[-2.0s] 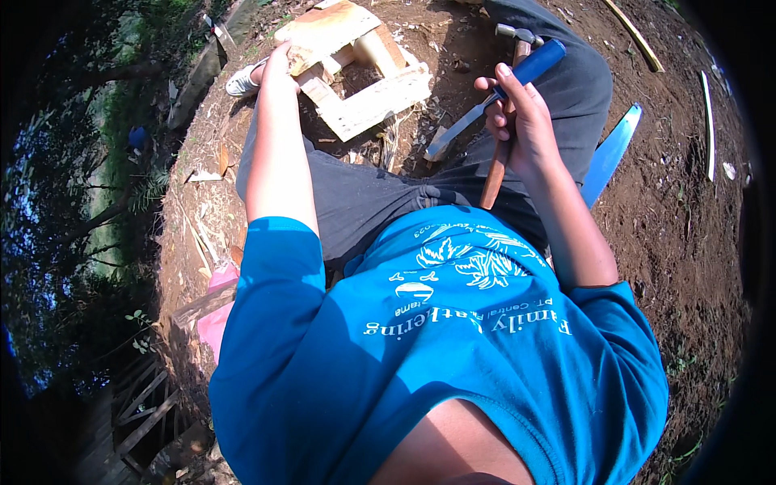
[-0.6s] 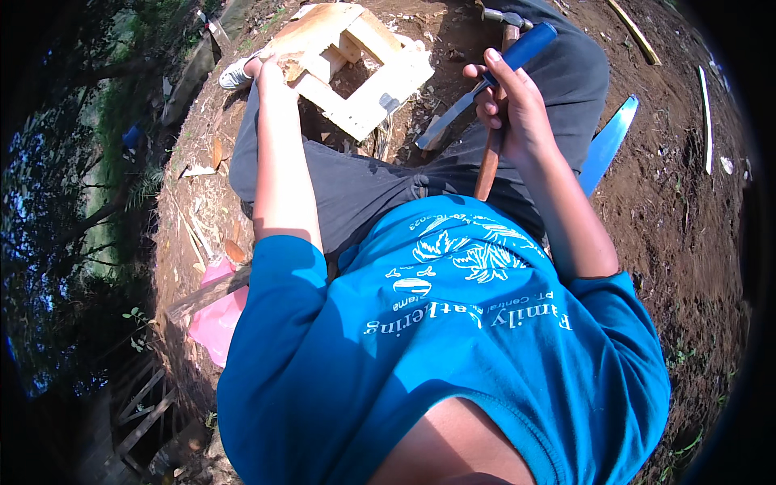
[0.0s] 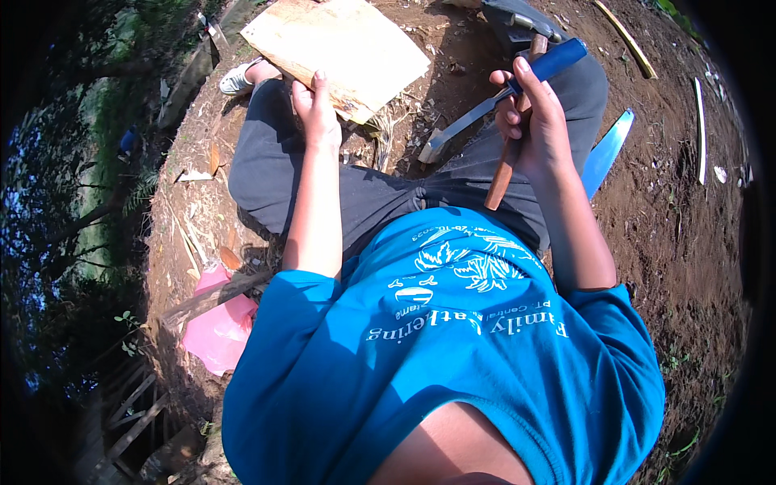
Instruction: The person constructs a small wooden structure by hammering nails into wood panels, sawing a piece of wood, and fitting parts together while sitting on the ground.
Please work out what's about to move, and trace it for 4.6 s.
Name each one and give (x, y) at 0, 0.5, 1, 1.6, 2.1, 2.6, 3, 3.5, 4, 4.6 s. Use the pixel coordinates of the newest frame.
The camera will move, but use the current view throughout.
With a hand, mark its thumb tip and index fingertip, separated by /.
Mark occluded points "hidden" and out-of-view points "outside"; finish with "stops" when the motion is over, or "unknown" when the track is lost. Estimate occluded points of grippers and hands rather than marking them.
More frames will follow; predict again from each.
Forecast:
small wooden box structure: (337, 55) (357, 101) (357, 102) (348, 88) (347, 82) (343, 75) (361, 78) (351, 67) (341, 71) (345, 74)
hammer with wooden handle: (518, 112) (529, 73) (518, 72) (525, 75) (511, 80) (511, 86) (508, 82) (505, 86) (508, 90) (473, 87)
chisel with blue handle: (509, 89) (514, 54) (506, 56) (515, 58) (504, 64) (502, 69) (497, 65) (495, 74) (496, 75) (461, 70)
left hand: (319, 69)/(319, 68) (383, 181)/(377, 154) (282, 131)/(310, 122) (291, 95)/(296, 75) (325, 66)/(282, 53) (344, 87)/(315, 45) (345, 84)/(323, 49) (345, 78)/(323, 30) (319, 79)/(319, 26) (321, 45)/(323, 38)
right hand: (520, 62)/(514, 73) (537, 29)/(524, 32) (520, 30)/(513, 36) (531, 33)/(524, 37) (514, 42)/(511, 46) (512, 45)/(508, 50) (509, 40)/(506, 47) (505, 47)/(503, 53) (508, 49)/(505, 54) (464, 46)/(467, 53)

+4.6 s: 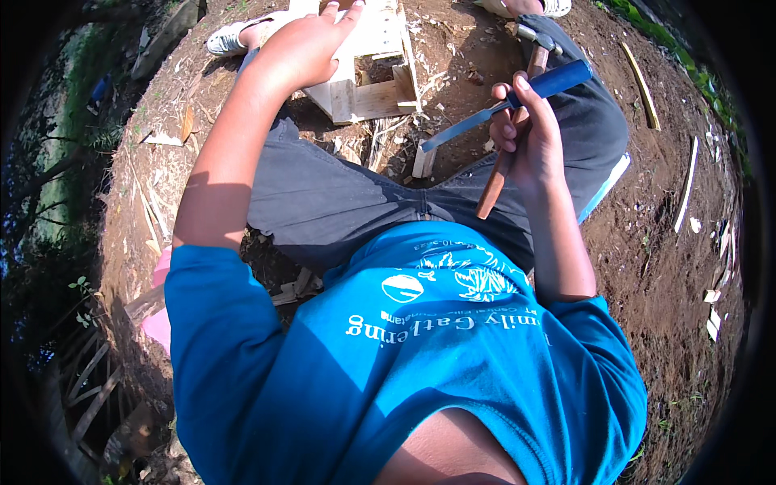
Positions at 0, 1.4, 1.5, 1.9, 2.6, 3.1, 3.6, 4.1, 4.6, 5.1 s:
hammer with wooden handle: (515, 124) (518, 142) (517, 142) (520, 141) (423, 125) (457, 61) (465, 58) (471, 28) (458, 34) (451, 63)
chisel with blue handle: (508, 102) (528, 150) (525, 149) (516, 154) (377, 123) hidden hidden hidden hidden hidden
small thin wood strip: (386, 56) (380, 42) (374, 39) (265, 50) (240, 225) stops
left hand: (352, 25)/(353, 16) (356, 47)/(358, 36) (356, 45)/(357, 32) (277, 59)/(278, 45) (396, 140)/(396, 126) (285, 4)/(259, 23) (290, 5)/(289, 27) (291, 7)/(286, 27) (294, 9)/(293, 27) (289, 11)/(284, 29)
right hand: (523, 81)/(517, 85) (524, 102)/(515, 98) (523, 102)/(514, 98) (527, 101)/(519, 100) (371, 109)/(386, 95) (437, 61)/(436, 39) (440, 56)/(435, 35) (441, 26)/(439, 0) (439, 40)/(441, 25) (431, 60)/(441, 50)

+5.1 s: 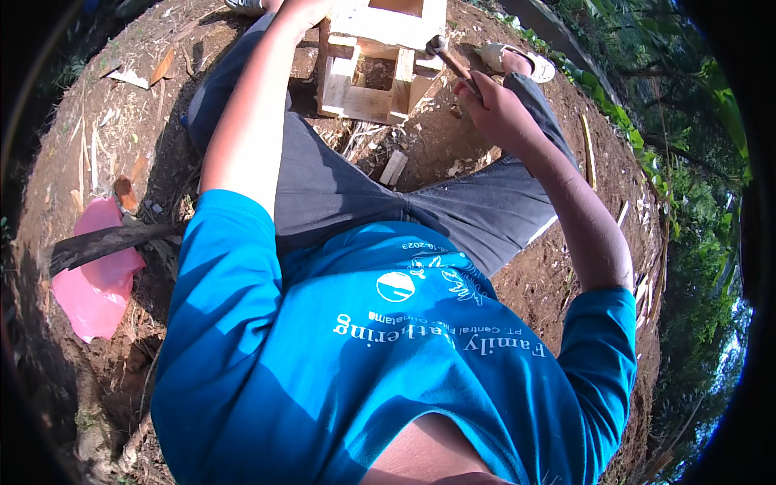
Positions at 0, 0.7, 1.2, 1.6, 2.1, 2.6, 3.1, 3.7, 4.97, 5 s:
small wooden box structure: (381, 55) (379, 53) (379, 53) (381, 52) (368, 51) (379, 52) (379, 51) (377, 51) (362, 46) (364, 46)
hammer with wooden handle: (477, 91) (463, 80) (482, 41) (419, 82) (442, 35) (414, 73) (412, 79) (417, 73) (497, 150) (498, 149)
chisel with blue handle: hidden (172, 141) (172, 141) (172, 141) (172, 141) (172, 141) (172, 141) (172, 141) outside outside
left hand: outside/(334, 4) outside outside/(349, 1) outside outside/(312, 2) (330, 3)/outside (330, 6)/outside (324, 5)/outside outside/(313, 2) outside/(313, 1)
right hand: (465, 82)/(471, 78) (448, 80)/(449, 54) (462, 37)/(456, 9) (405, 81)/(402, 57) (428, 35)/(426, 5) (408, 82)/(401, 52) (397, 77)/(392, 51) (407, 67)/(402, 43) (496, 132)/(490, 122) (496, 132)/(491, 122)

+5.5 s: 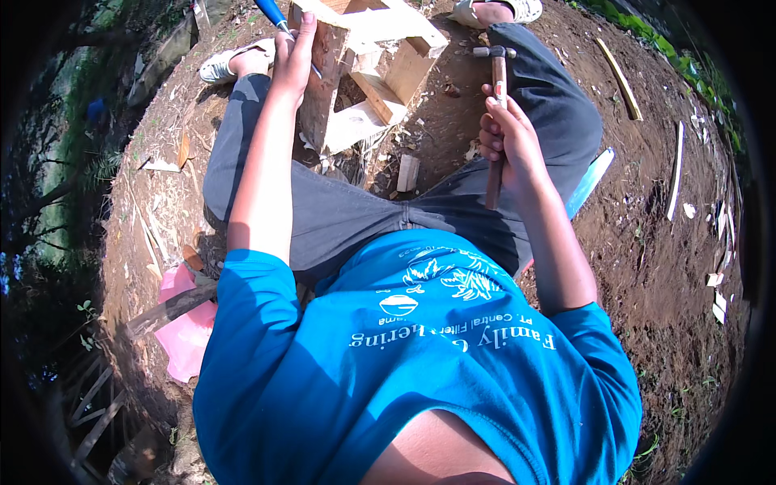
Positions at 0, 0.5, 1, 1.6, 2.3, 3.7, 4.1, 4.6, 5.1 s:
small wooden box structure: (364, 70) (353, 83) (357, 89) (366, 87) (366, 87) (354, 88) (345, 66) (344, 83) (343, 87)
hammer with wooden handle: (497, 124) (524, 124) (605, 179) hidden hidden hidden hidden hidden hidden
chisel with blue handle: (286, 30) outside (395, 13) (405, 17) (624, 143) hidden hidden hidden hidden
hand saw with red handle: (584, 190) (584, 190) (584, 190) (584, 190) (584, 190) (573, 210) (621, 240) (550, 80) (442, 76)
left hand: (306, 18)/(305, 35) (397, 28)/(327, 14) (399, 34)/(355, 25) (378, 38)/(372, 44) (480, 126)/(476, 84) (366, 93)/(339, 51) (356, 100)/(348, 49) (348, 94)/(332, 47) (371, 62)/(347, 41)
right hand: (488, 102)/(483, 93) (527, 94)/(515, 80) (605, 166)/(606, 156) (561, 165)/(559, 160) (658, 173)/(652, 161) (529, 255)/(542, 244) (624, 256)/(620, 254) (559, 105)/(549, 118) (441, 118)/(457, 144)

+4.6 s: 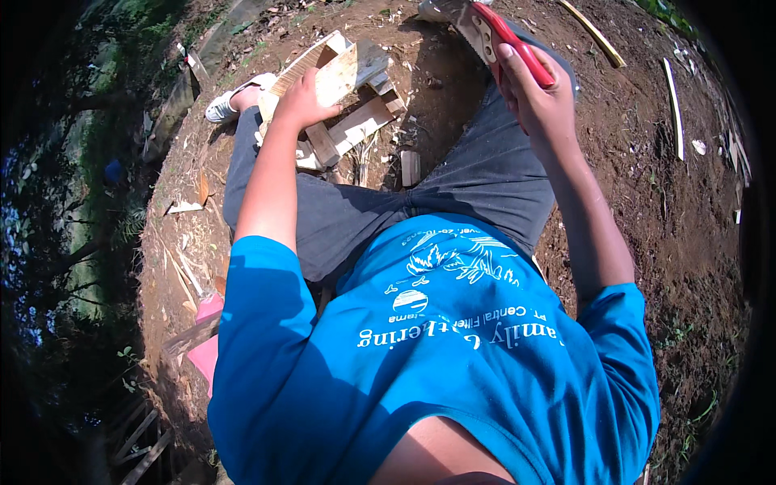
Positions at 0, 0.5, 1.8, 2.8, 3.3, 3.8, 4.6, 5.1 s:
hand saw with red handle: (485, 30) (406, 65) (390, 79) (400, 87) (387, 80) (418, 94) (368, 60) (402, 82)
left hand: (337, 108)/(314, 70) (351, 75)/(326, 62) (327, 59)/(325, 63) (330, 62)/(327, 65) (326, 60)/(327, 64) (332, 55)/(330, 60) (347, 44)/(342, 57) (339, 45)/(332, 55)
right hand: (504, 51)/(504, 68) (411, 99)/(434, 121) (409, 124)/(426, 139) (422, 136)/(437, 148) (409, 128)/(426, 141) (443, 146)/(455, 158) (372, 83)/(398, 100) (428, 125)/(443, 142)

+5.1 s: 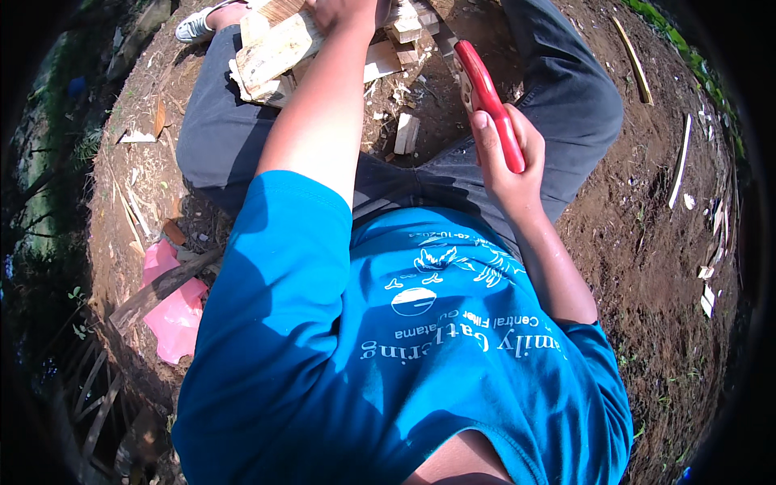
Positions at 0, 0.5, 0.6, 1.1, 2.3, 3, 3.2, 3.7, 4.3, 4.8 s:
hand saw with red handle: (461, 51) (438, 14) (432, 17) (482, 90) (431, 18) (466, 63) (457, 49) (459, 65) (458, 53) (460, 44)
right hand: (472, 114)/(479, 137) (420, 19)/(426, 34) (424, 26)/(428, 38) (485, 162)/(491, 175) (430, 54)/(446, 74) (474, 126)/(487, 142) (465, 112)/(476, 128) (464, 125)/(474, 138) (467, 116)/(476, 124) (472, 105)/(482, 118)

